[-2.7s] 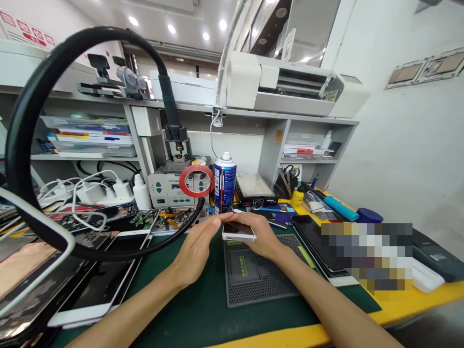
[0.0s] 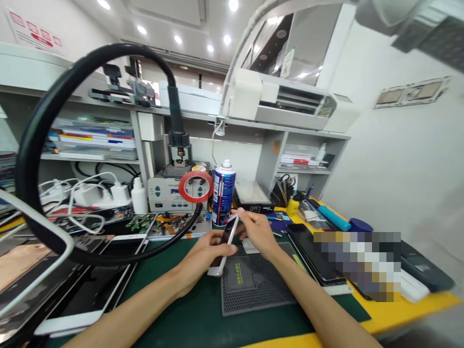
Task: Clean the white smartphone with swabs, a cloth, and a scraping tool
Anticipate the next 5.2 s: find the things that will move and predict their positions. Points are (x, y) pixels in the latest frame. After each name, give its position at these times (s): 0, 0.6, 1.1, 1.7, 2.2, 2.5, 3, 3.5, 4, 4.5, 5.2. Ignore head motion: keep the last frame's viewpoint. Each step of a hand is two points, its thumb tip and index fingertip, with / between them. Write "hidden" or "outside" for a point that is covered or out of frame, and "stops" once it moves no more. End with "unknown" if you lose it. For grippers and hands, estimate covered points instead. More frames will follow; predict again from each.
white smartphone: (225, 245) (228, 244) (226, 245) (227, 244) (229, 242) (231, 242) (235, 241) (238, 239) (238, 246) (238, 248) (236, 251)
left hand: (236, 246)/(232, 237) (239, 239)/(230, 234) (240, 246)/(234, 249) (237, 252)/(233, 246) (239, 252)/(233, 233) (241, 251)/(236, 233) (246, 253)/(240, 223) (251, 267)/(246, 224) (245, 275)/(245, 228) (243, 276)/(244, 225) (241, 275)/(246, 231)
right hand: (238, 209)/(230, 215) (242, 209)/(231, 219) (237, 214)/(231, 215) (240, 213)/(233, 217) (243, 211)/(231, 222) (245, 209)/(232, 219) (246, 207)/(232, 213) (244, 211)/(228, 217) (243, 214)/(222, 222) (235, 216)/(220, 230) (239, 212)/(220, 231)

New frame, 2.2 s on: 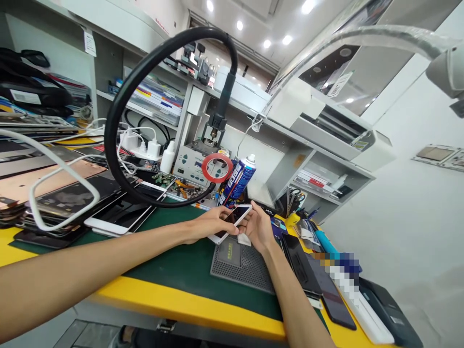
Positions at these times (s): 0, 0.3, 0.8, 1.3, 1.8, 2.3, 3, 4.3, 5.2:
white smartphone: (232, 221) (234, 222) (239, 222) (243, 221) (241, 225) (241, 227) (239, 229) (238, 220) (243, 223)
left hand: (240, 230)/(237, 216) (243, 230)/(240, 217) (247, 233)/(247, 210) (248, 245)/(253, 211) (240, 250)/(251, 215) (238, 250)/(250, 212) (237, 248)/(251, 217) (236, 237)/(238, 219) (237, 228)/(234, 235)
right hand: (252, 202)/(238, 207) (254, 200)/(240, 204) (258, 199)/(243, 199) (255, 200)/(239, 200) (255, 202)/(235, 202) (248, 201)/(232, 207) (252, 199)/(231, 208) (243, 203)/(237, 201) (259, 200)/(248, 203)

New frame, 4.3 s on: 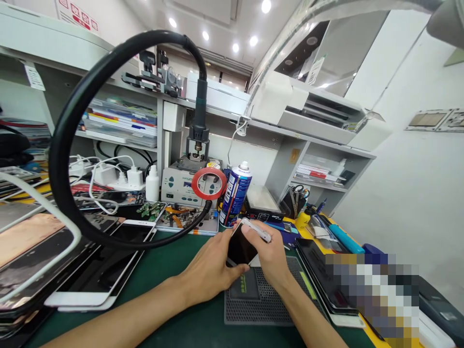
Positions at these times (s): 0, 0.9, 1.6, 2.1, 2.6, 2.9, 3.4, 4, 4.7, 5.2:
white smartphone: (244, 246) (251, 247) (262, 256) (253, 261) (251, 262) (256, 257) (260, 255) (258, 252) (254, 245) (251, 238)
left hand: (246, 266)/(243, 242) (245, 255)/(243, 264) (252, 283)/(252, 273) (259, 257)/(245, 266) (261, 248)/(245, 258) (256, 269)/(243, 270) (252, 295)/(244, 285) (247, 288)/(240, 281) (243, 275)/(233, 265) (236, 261)/(228, 251)
right hand: (245, 226)/(238, 222) (263, 213)/(252, 220) (265, 223)/(250, 223) (259, 218)/(244, 230) (257, 218)/(244, 229) (262, 218)/(251, 227) (264, 218)/(258, 229) (264, 219)/(260, 227) (264, 218)/(267, 225) (267, 216)/(263, 218)

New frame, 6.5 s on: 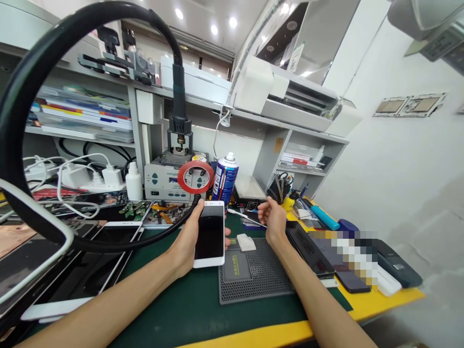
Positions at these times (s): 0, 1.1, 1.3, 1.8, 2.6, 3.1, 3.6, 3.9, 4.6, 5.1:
white smartphone: (210, 234) (210, 238) (209, 238) (209, 239) (211, 250) (211, 243) (208, 238) (209, 239) (210, 241) (211, 243)
small folded white cloth: (246, 243) (239, 227) (231, 223) (211, 245) (222, 216) (209, 234) (200, 258) (211, 256) (216, 232) (227, 216)
left hand: (205, 201)/(225, 219) (201, 202)/(224, 224) (202, 202)/(226, 223) (204, 202)/(224, 223) (212, 206)/(234, 239) (207, 204)/(230, 225) (202, 204)/(216, 221) (204, 205)/(223, 223) (208, 204)/(229, 225) (209, 205)/(233, 230)
right hand: (267, 198)/(260, 208) (239, 226)/(242, 229) (233, 217)/(236, 219) (210, 243)/(218, 233) (222, 209)/(225, 222) (204, 229)/(210, 221) (198, 258)/(210, 220) (207, 261)/(211, 230) (218, 228)/(221, 238) (227, 214)/(228, 232)

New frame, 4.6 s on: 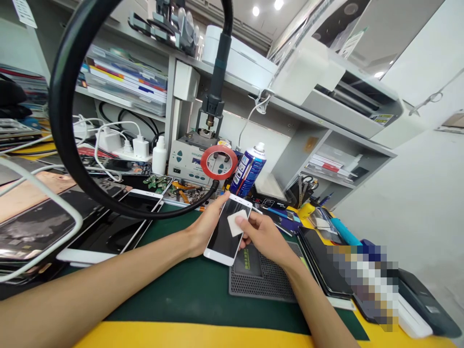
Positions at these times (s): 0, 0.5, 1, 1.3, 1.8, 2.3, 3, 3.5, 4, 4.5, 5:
white smartphone: (228, 229) (229, 232) (232, 242) (232, 242) (229, 237) stops
small folded white cloth: (237, 222) (248, 208) (244, 207) (238, 213) (234, 218) (242, 219) (236, 224) (231, 221) (230, 227) stops
left hand: (231, 192)/(249, 218) (233, 193)/(253, 223) (240, 200)/(254, 238) (236, 199)/(255, 229) (234, 195)/(254, 225) (231, 192)/(253, 221) (233, 193)/(252, 219) (233, 195)/(252, 222) stops
right hand: (239, 218)/(239, 229) (250, 206)/(245, 224) (244, 202)/(238, 212) (236, 206)/(237, 211) (234, 212)/(235, 217) (239, 213)/(236, 218) (235, 218)/(238, 220) (230, 217)/(232, 215) (226, 222)/(232, 213) (226, 224)/(232, 213) (225, 225)/(231, 209)

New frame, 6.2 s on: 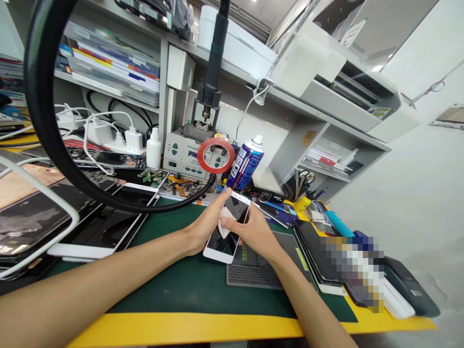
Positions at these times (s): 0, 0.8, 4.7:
left hand: (233, 190)/(250, 210) (232, 190)/(248, 210) (239, 220)/(245, 226)

